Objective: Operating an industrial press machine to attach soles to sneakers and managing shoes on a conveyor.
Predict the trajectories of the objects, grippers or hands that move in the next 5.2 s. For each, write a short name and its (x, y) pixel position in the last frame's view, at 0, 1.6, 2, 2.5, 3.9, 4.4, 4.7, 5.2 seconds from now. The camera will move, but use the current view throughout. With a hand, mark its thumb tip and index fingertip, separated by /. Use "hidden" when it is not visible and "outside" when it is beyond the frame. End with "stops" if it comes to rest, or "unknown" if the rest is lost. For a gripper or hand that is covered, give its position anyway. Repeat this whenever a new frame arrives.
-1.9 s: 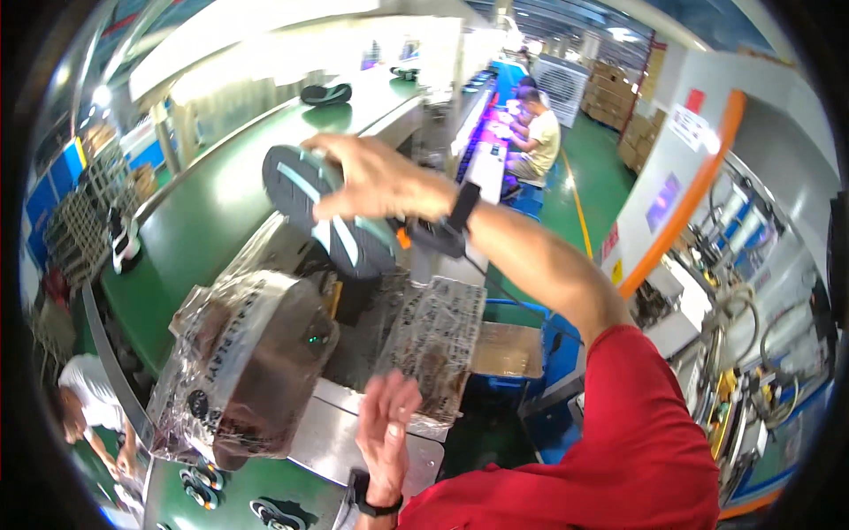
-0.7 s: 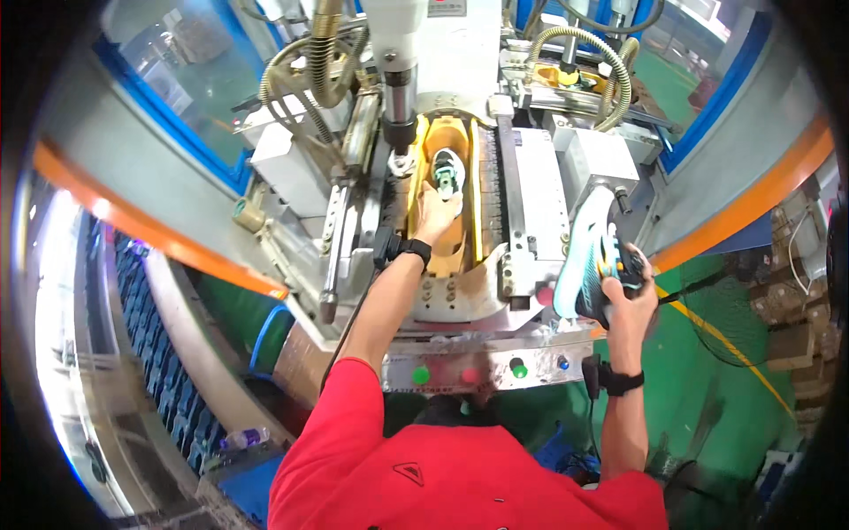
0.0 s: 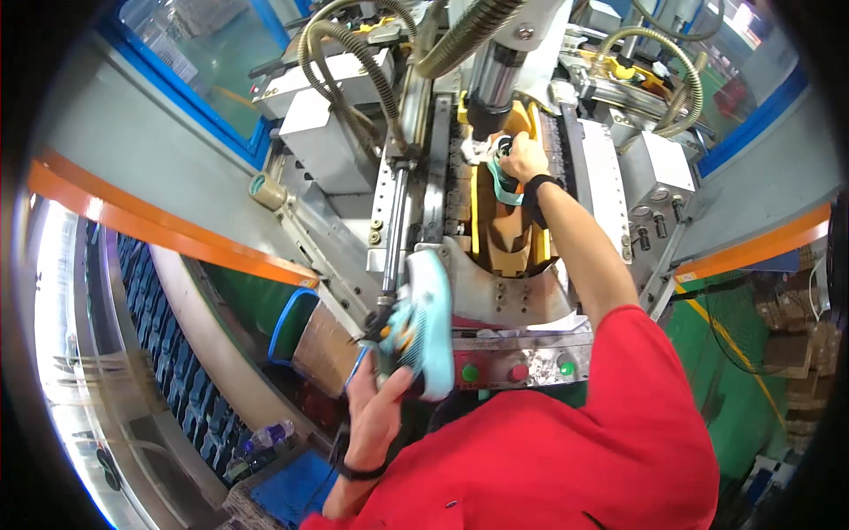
black and mint sneaker: (417, 327) (374, 466) (377, 511) outside outside stops
black and mint sneaker: hidden hidden hidden hidden hidden hidden outside (634, 310)
left hand: (402, 369)/(392, 336) (371, 484)/(369, 471) (396, 514)/(388, 505) outside outside outside outside/(270, 515) (523, 223)/(495, 210)
right hand: (506, 156)/(519, 145) outside unknown

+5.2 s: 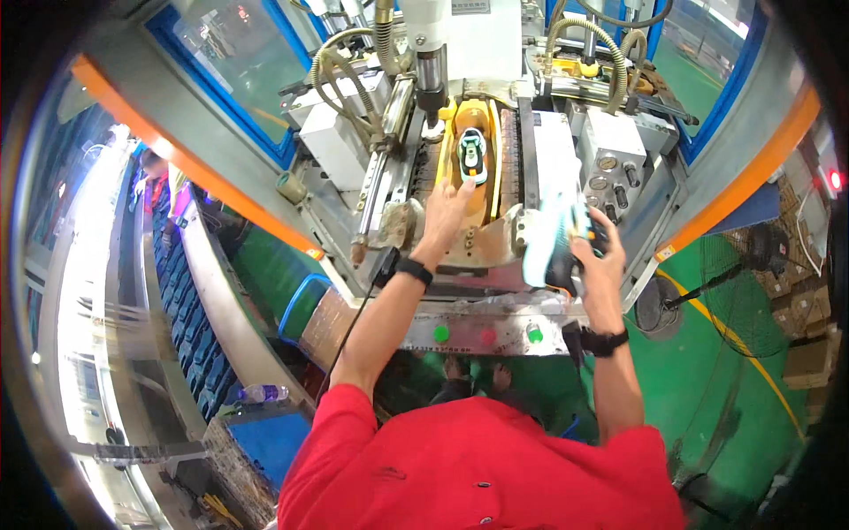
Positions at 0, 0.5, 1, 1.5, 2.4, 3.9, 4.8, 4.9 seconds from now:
black and mint sneaker: (472, 156) (465, 157) (350, 296) (341, 390) (376, 473) outside hidden hidden
black and mint sneaker: (564, 241) (628, 208) (471, 157) (486, 170) stops
black and mint sneaker: (108, 432) (108, 432) (108, 432) (108, 432) (108, 432) outside (188, 466) (219, 418)
left hand: (469, 183)/(455, 181) (474, 164)/(463, 164) (342, 334)/(339, 314) (347, 415)/(344, 408) (382, 474)/(385, 470) outside (218, 480)/(207, 458) (224, 444)/(220, 416)
right hand: (574, 240)/(587, 212) (637, 209)/(655, 188) (470, 138)/(482, 138) (417, 260)/(413, 255) (432, 315)/(426, 309) outside (194, 507)/(164, 475) (195, 457)/(162, 414)

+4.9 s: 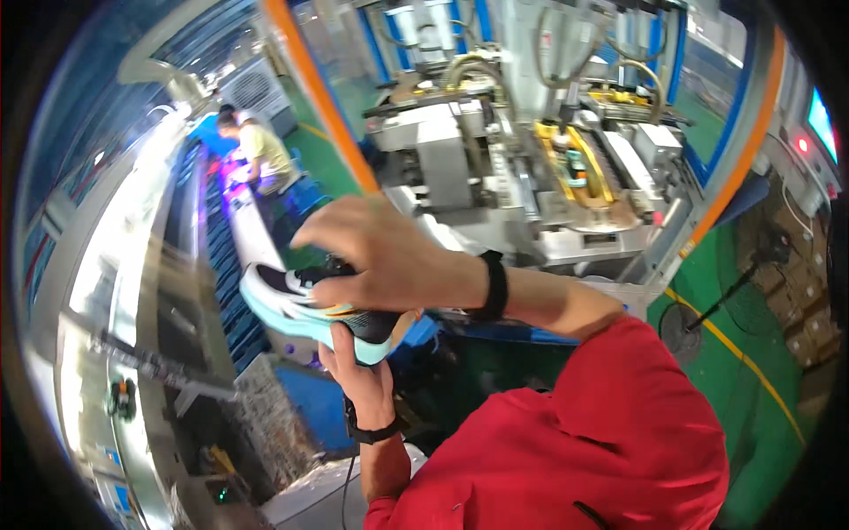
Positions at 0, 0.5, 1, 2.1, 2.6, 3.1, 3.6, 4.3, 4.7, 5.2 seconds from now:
black and mint sneaker: (574, 166) (574, 166) (548, 167) (469, 239) (476, 248) (491, 233) (491, 266) (421, 483) outside outside
black and mint sneaker: (325, 307) (617, 196) (659, 187) (551, 162) stops
black and mint sneaker: (122, 397) (122, 397) (122, 397) (122, 397) (122, 397) (122, 397) (122, 397) (122, 397) (122, 397) (131, 469)
left hand: (334, 326)/(331, 302) (562, 176)/(553, 183) (550, 178)/(540, 175) (440, 288)/(441, 288) (445, 301)/(445, 301) (455, 294)/(456, 294) (463, 338)/(464, 337) (441, 468)/(440, 466) (398, 528)/(393, 528) outside
right hand: (318, 304)/(306, 233) (622, 201)/(627, 187) (670, 191)/(678, 183) (517, 238)/(514, 231) (503, 298)/(502, 289) (548, 40)/(552, 33) (553, 51)/(551, 42) (583, 343)/outside outside unknown

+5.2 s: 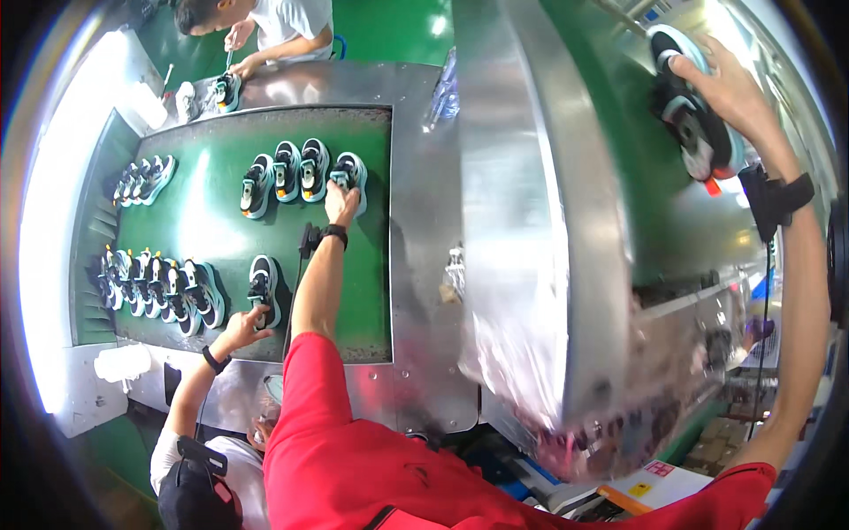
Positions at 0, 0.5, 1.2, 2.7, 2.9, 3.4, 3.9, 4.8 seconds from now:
black and mint sneaker: (695, 106) (734, 134) outside outside outside outside stops
left hand: (354, 192)/(338, 183) (400, 309)/(401, 302) (637, 519)/(633, 521) outside outside outside outside outside
right hand: (677, 58)/(692, 46) (725, 102)/(739, 59) outside outside outside outside outside outside

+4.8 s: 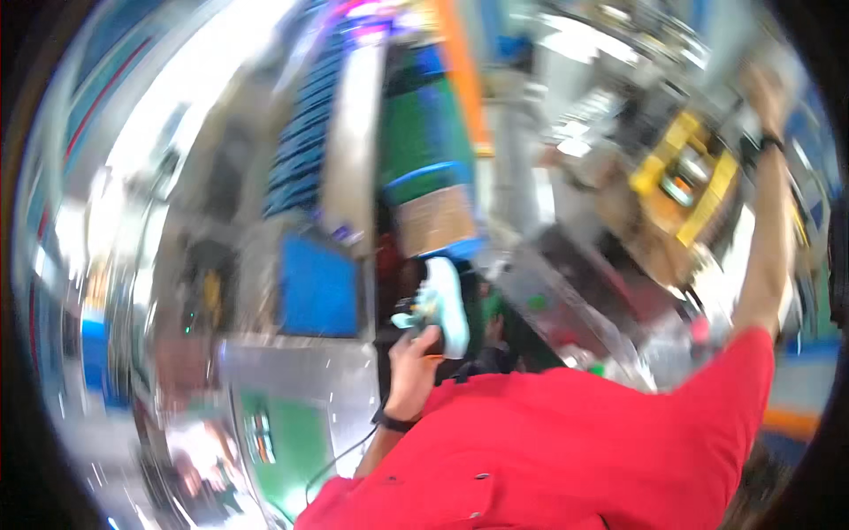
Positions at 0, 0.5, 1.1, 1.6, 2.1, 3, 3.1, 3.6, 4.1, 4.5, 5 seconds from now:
black and mint sneaker: (438, 309) (343, 386) (316, 417) (317, 421) (308, 423) (316, 426) stops
black and mint sneaker: (685, 179) (685, 179) (685, 179) (685, 179) (685, 179) (685, 179) (685, 179) (685, 179) (685, 179) (661, 161) (538, 170)
black and mint sneaker: hidden hidden hidden (131, 219) (150, 167) (109, 267) (118, 281) (362, 207) (702, 311) (741, 317) (665, 170)
left hand: (428, 330)/(434, 326) (353, 388)/(355, 388) (319, 427)/(321, 430) (322, 419)/(323, 430) (318, 418)/(316, 432) (270, 363)/(270, 350) (231, 349)/(229, 324) (353, 217)/(365, 183) (657, 186)/(638, 165) (657, 180)/(652, 167) (500, 199)/(505, 182)

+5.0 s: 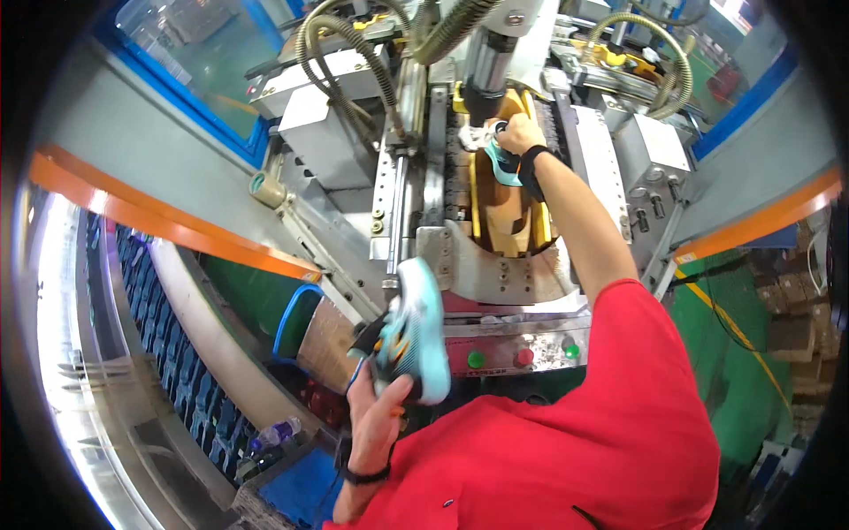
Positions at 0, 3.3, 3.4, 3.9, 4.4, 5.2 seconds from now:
black and mint sneaker: (411, 331) outside outside outside hidden hidden
black and mint sneaker: hidden hidden hidden hidden outside (638, 267)
left hand: (405, 377)/(390, 345) outside outside outside outside (516, 194)/(485, 183)

